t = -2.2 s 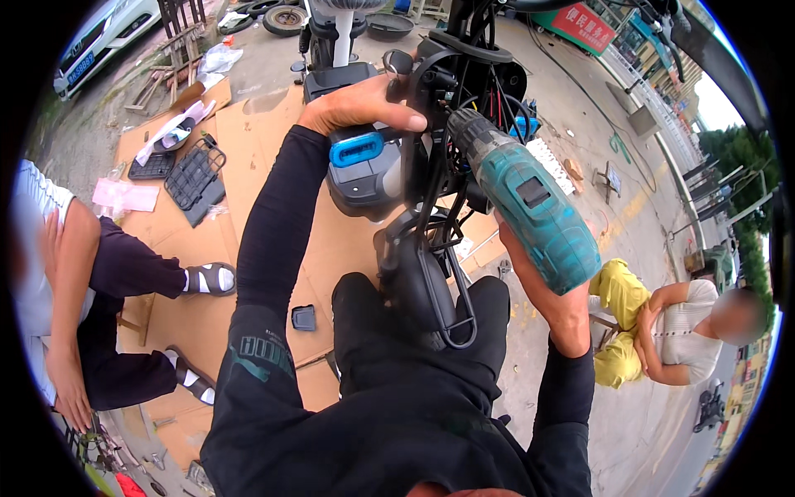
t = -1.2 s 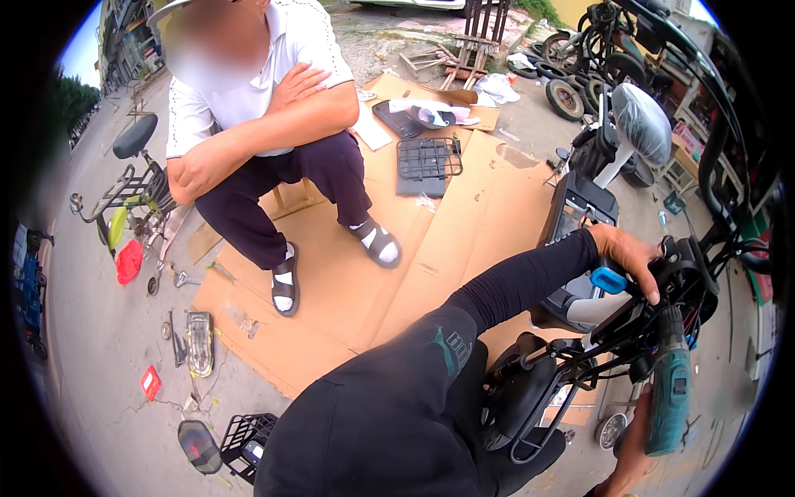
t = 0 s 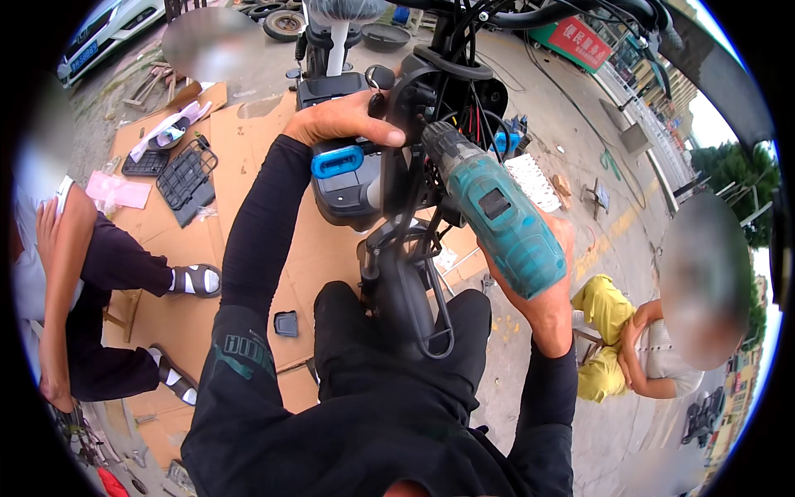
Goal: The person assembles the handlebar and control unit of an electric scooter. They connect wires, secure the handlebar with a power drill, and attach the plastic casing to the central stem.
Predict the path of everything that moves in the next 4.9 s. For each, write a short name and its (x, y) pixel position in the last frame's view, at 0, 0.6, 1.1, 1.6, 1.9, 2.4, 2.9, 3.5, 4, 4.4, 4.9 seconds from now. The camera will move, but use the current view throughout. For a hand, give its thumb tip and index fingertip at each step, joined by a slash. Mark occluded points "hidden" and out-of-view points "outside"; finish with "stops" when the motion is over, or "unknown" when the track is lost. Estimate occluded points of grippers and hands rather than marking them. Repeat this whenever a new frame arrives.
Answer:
teal cordless drill: (497, 211) (438, 200) (604, 295) (589, 357) (614, 347) (592, 354) (577, 341) (505, 316) (513, 310) (507, 313) (520, 298)
small metal screw: hidden hidden hidden hidden hidden hidden hidden (375, 292) (479, 238) (479, 237) (488, 233)
left hand: (403, 143)/(413, 107) (355, 119)/(383, 91) (285, 208)/(283, 182) (293, 322)/(296, 315) (293, 328)/(295, 320) (293, 324)/(293, 319) (277, 323)/(281, 322) (368, 288)/(372, 274) (464, 235)/(478, 229) (468, 234)/(479, 229) (478, 227)/(489, 220)
right hand: (486, 235)/(496, 216) (465, 228)/(482, 207) (593, 301)/(580, 269) (619, 338)/(609, 324) (601, 357)/(594, 338) (576, 360)/(570, 342) (556, 355)/(544, 330) (486, 336)/(472, 309) (492, 334)/(479, 308) (478, 335)/(481, 308) (503, 327)/(481, 301)

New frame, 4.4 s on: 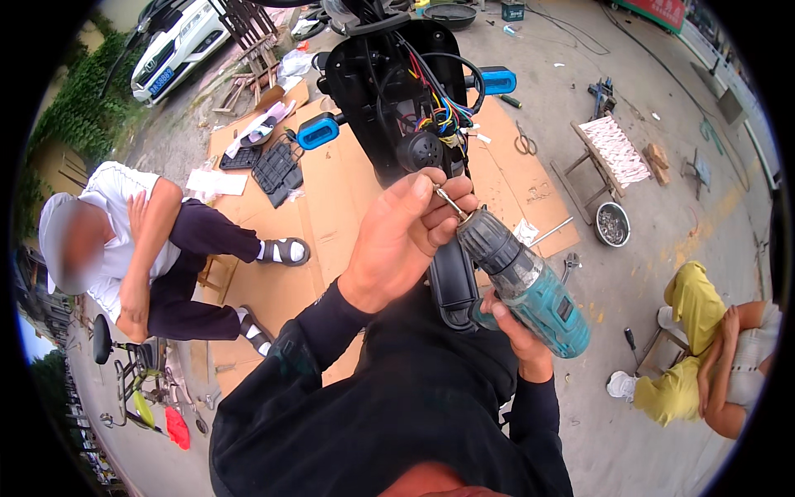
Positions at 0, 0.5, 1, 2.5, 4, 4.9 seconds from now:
teal cordless drill: (528, 288) (527, 267) (538, 273) (521, 172) (508, 150) (504, 152)
small metal screw: (436, 185) (426, 176) (478, 180) (426, 74) hidden hidden
left hand: (413, 181)/(440, 177) (405, 170)/(433, 163) (461, 192)/(494, 171) (417, 99)/(413, 94) (310, 101)/(332, 76) (354, 115)/(369, 71)
right hand: (487, 309)/(497, 278) (495, 299)/(482, 267) (514, 310)/(488, 279) (480, 182)/(485, 162) (475, 174)/(483, 153) (479, 180)/(482, 167)

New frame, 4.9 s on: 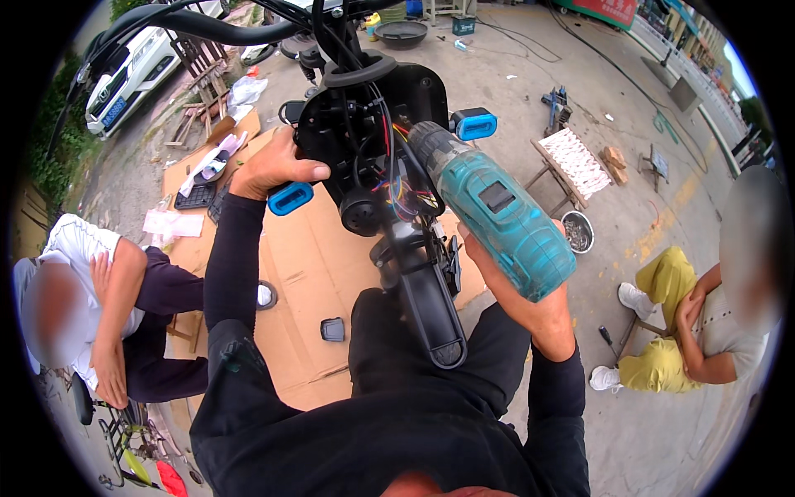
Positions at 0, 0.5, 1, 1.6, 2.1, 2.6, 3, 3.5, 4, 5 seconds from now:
teal cordless drill: (493, 209) (496, 206) (495, 204) (490, 205) (483, 210) (476, 216) (493, 193) (559, 351) (506, 402) hidden
left hand: (328, 171)/(336, 113) (327, 173)/(337, 115) (326, 174)/(336, 116) (329, 176)/(338, 120) (327, 174)/(343, 118) (329, 173)/(345, 119) (325, 174)/(335, 122) (270, 72)/(261, 51) (303, 23)/(260, 29) (318, 15)/(272, 22)
right hand: (469, 239)/(472, 225) (469, 241)/(473, 223) (470, 240)/(473, 222) (472, 235)/(474, 218) (475, 240)/(485, 217) (486, 229)/(509, 211) (516, 214)/(516, 175) (548, 358)/(556, 361) (508, 395)/(519, 391) (425, 353)/(443, 337)

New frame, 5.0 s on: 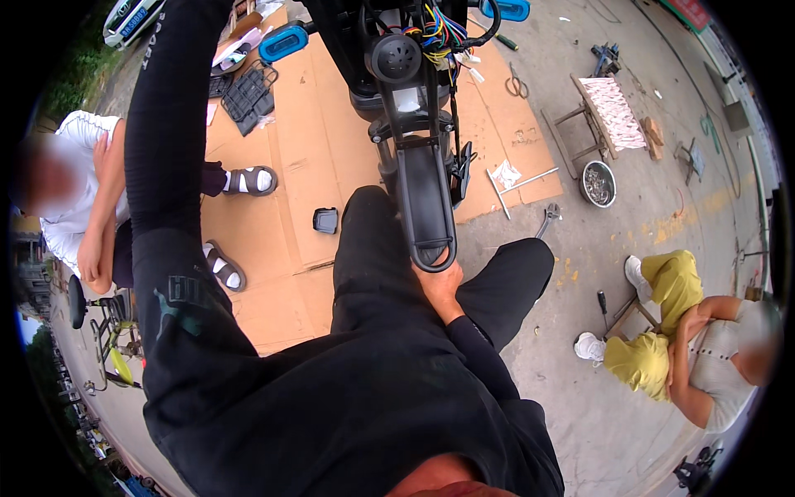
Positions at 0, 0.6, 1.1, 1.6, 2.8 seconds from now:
black electric scooter: (407, 75) (410, 98) (400, 75) (406, 73) (392, 79)
right hand: (415, 257)/(437, 245) (426, 255)/(458, 235) (417, 255)/(441, 247) stops

